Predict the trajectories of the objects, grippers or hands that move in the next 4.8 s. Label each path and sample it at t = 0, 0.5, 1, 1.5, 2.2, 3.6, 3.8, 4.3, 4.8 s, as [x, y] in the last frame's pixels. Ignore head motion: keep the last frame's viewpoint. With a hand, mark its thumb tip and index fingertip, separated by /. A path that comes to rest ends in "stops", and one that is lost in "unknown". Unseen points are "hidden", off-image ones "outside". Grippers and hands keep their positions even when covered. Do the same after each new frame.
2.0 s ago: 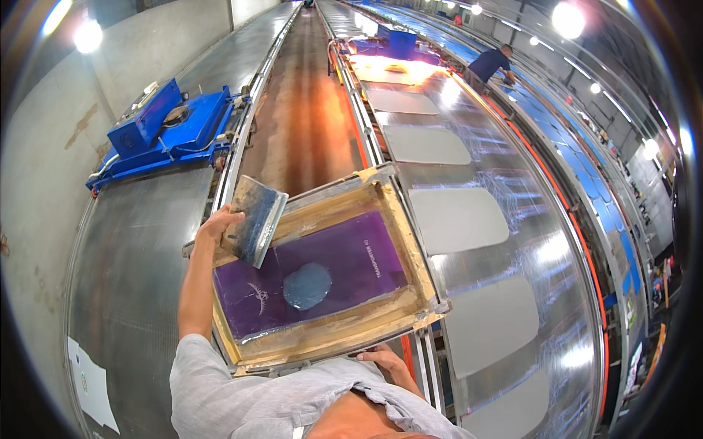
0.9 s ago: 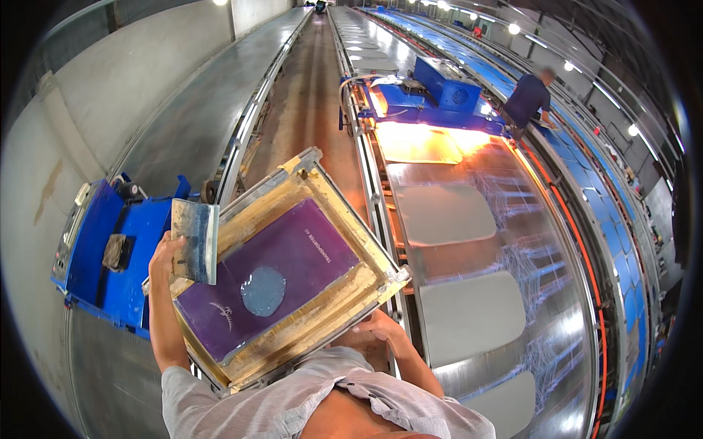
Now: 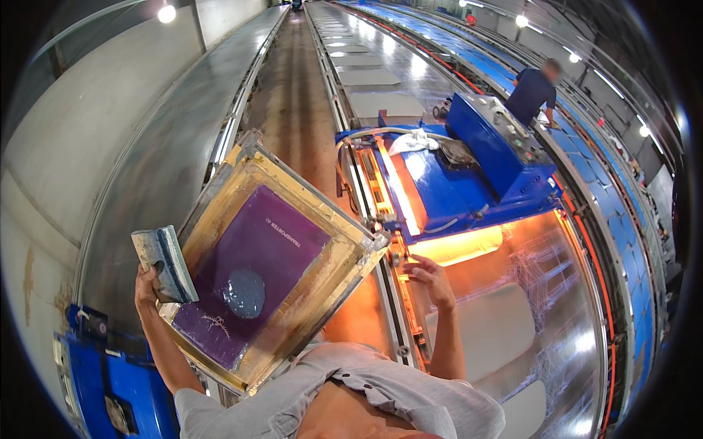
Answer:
wooden screen-printing frame with purple mesh: [253, 274] [256, 213] [246, 179] [264, 163] [285, 139] [314, 123] [315, 114] [330, 144] [377, 309]
wooden squeegee with blue blade: [165, 264] [185, 188] [192, 156] [221, 130] [251, 105] [295, 86] [294, 77] [333, 61] [477, 179]
left hand: [152, 266]/[152, 254] [174, 184]/[174, 181] [188, 144]/[188, 150] [217, 115]/[216, 123] [249, 92]/[248, 104] [289, 77]/[298, 82] [286, 67]/[297, 72] [326, 49]/[343, 50] [482, 148]/[511, 165]
right hand: [414, 270]/[411, 257] [479, 183]/[476, 185] [553, 172]/[556, 178] [559, 171]/[565, 178] [568, 182]/[578, 191] [309, 154]/[307, 158] [272, 142]/[274, 151] [230, 170]/[236, 175] [248, 270]/[268, 268]

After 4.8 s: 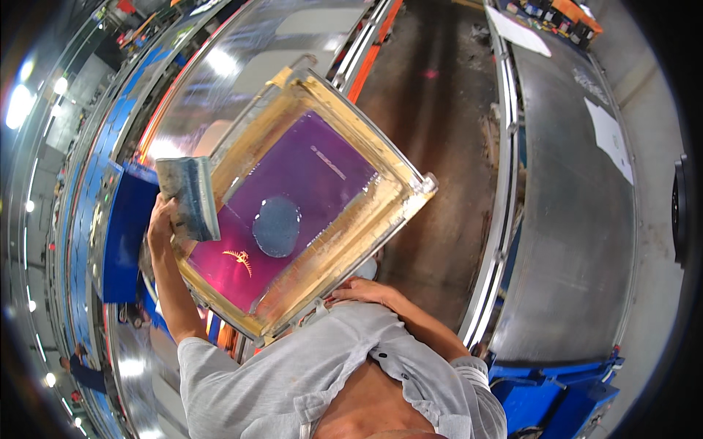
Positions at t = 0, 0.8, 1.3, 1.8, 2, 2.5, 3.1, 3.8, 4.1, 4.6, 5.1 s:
wooden screen-printing frame with purple mesh: [286, 211] [404, 25] [443, 6] outside outside outside outside outside outside outside outside
wooden squeegee with blue blade: [189, 199] [338, 11] [405, 15] outside outside stops
left hand: [173, 198]/[175, 185] [330, 6]/[327, 12] [397, 9]/[400, 16] outside outside outside outside outside outside stops
right hand: [333, 296]/[325, 293] [459, 68]/[450, 69] [493, 24]/[493, 18] outside outside outside outside outside outside outside outside

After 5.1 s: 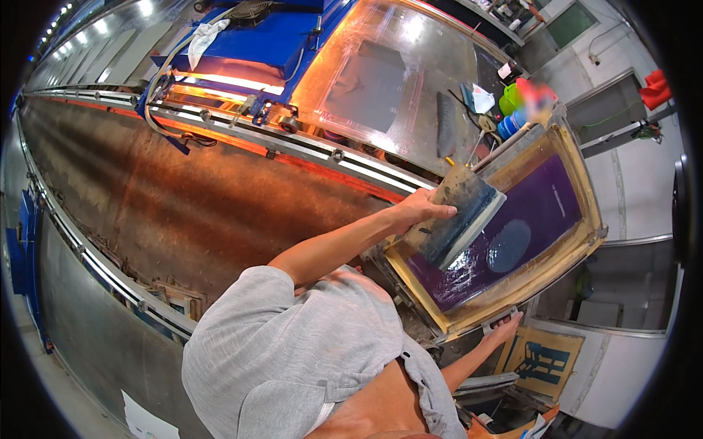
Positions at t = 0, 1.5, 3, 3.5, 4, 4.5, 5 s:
wooden screen-printing frame with purple mesh: [503, 236] [513, 226] [521, 218] [521, 218] stops
wooden squeegee with blue blade: [456, 217] [469, 206] [472, 194] [473, 191] [474, 189] stops
left hand: [455, 212]/[457, 206] [468, 200]/[467, 199] [472, 187]/[470, 189] [473, 186]/[471, 187] [473, 184]/[472, 184] stops
right hand: [521, 313]/[514, 309] [536, 305]/[528, 303] [546, 304]/[537, 302] [549, 302]/[540, 300] [552, 302]/[544, 301] stops

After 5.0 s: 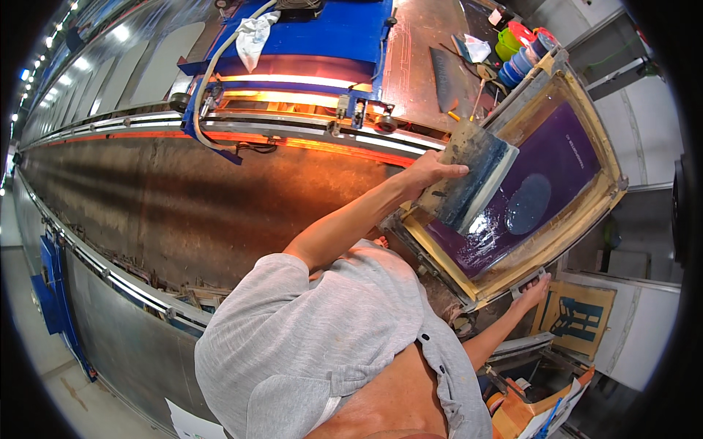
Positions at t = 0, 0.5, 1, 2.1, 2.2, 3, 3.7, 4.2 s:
wooden screen-printing frame with purple mesh: [521, 193] [521, 193] [522, 194] [466, 85] [465, 84] [442, 93] [445, 86] [445, 86]
wooden squeegee with blue blade: [468, 176] [470, 174] [471, 171] [412, 66] [410, 65] [400, 71] [457, 60] [454, 61]
left hand: [466, 173]/[468, 169] [467, 171]/[469, 169] [466, 167]/[468, 166] [405, 58]/[409, 61] [402, 59]/[406, 62] [403, 74]/[396, 67] [445, 61]/[444, 56] [440, 57]/[443, 56]
right hand: [550, 273]/[543, 270] [550, 275]/[544, 271] [549, 279]/[544, 277] [526, 113]/[524, 116] [524, 112]/[521, 115] [495, 116]/[495, 121] [469, 65]/[466, 64] [463, 66]/[463, 64]

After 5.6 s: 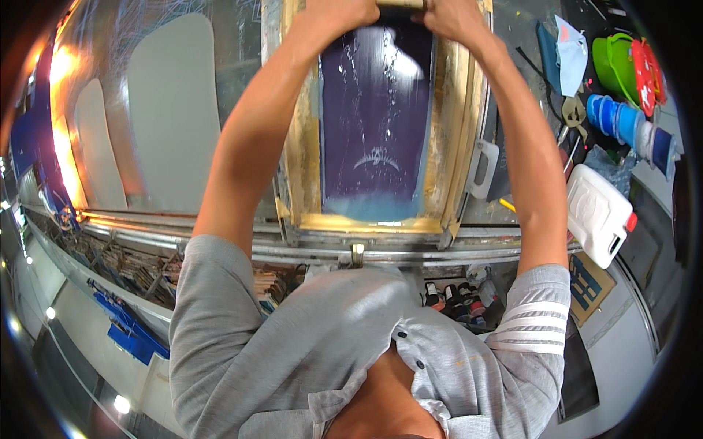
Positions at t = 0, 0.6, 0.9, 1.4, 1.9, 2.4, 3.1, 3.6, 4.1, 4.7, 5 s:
wooden screen-printing frame with purple mesh: [376, 104] [376, 104] [376, 104] [366, 86] [198, 98] [193, 104] [204, 106] [192, 110] stops
wooden squeegee with blue blade: [398, 5] [376, 201] [380, 198] [375, 211] [219, 197] [201, 206] [191, 103] outside [200, 150] [199, 21] [201, 13]
left hand: outside [352, 202]/[363, 192] [357, 197]/[362, 194] [348, 212]/[354, 207] [205, 203]/[209, 194] [191, 212]/[194, 203] [183, 112]/[188, 101] outside [188, 153]/[194, 147] [180, 32]/[190, 24] [180, 21]/[182, 17]
right hand: [420, 8]/[425, 2] [392, 207]/[400, 185] [485, 113]/[487, 106] [509, 112]/[505, 107] [311, 96]/[316, 95] [292, 93]/[300, 89] [269, 94]/[290, 77] outside [217, 148]/[214, 147] [215, 19]/[216, 17] [218, 10]/[224, 6]

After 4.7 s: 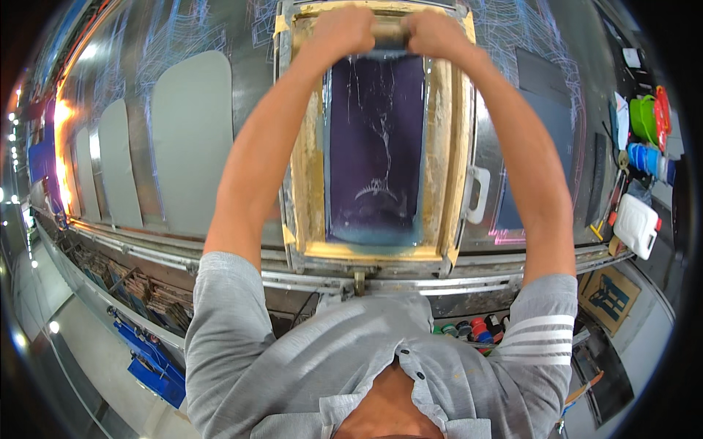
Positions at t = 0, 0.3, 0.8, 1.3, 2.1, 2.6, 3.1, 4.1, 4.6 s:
wooden screen-printing frame with purple mesh: [376, 137] [376, 137] [376, 137] [376, 137] [376, 137] [374, 132] [240, 134] [231, 133] [230, 136]
wooden squeegee with blue blade: [389, 31] [388, 23] [378, 232] [393, 13] [379, 231] [383, 235] [261, 227] [236, 205] [236, 44]
left hand: [361, 34]/[368, 30] [361, 20]/[358, 16] [361, 233]/[367, 229] [362, 18]/[367, 13] [361, 232]/[364, 230] [357, 234]/[366, 226] [243, 230]/[249, 217] [222, 212]/[229, 201] [223, 47]/[231, 40]
right hand: [417, 39]/[409, 36] [414, 29]/[412, 26] [402, 233]/[397, 230] [418, 19]/[409, 14] [401, 233]/[397, 226] [482, 146]/[484, 149] [360, 131]/[364, 128] [318, 130]/[325, 129] [240, 52]/[247, 32]

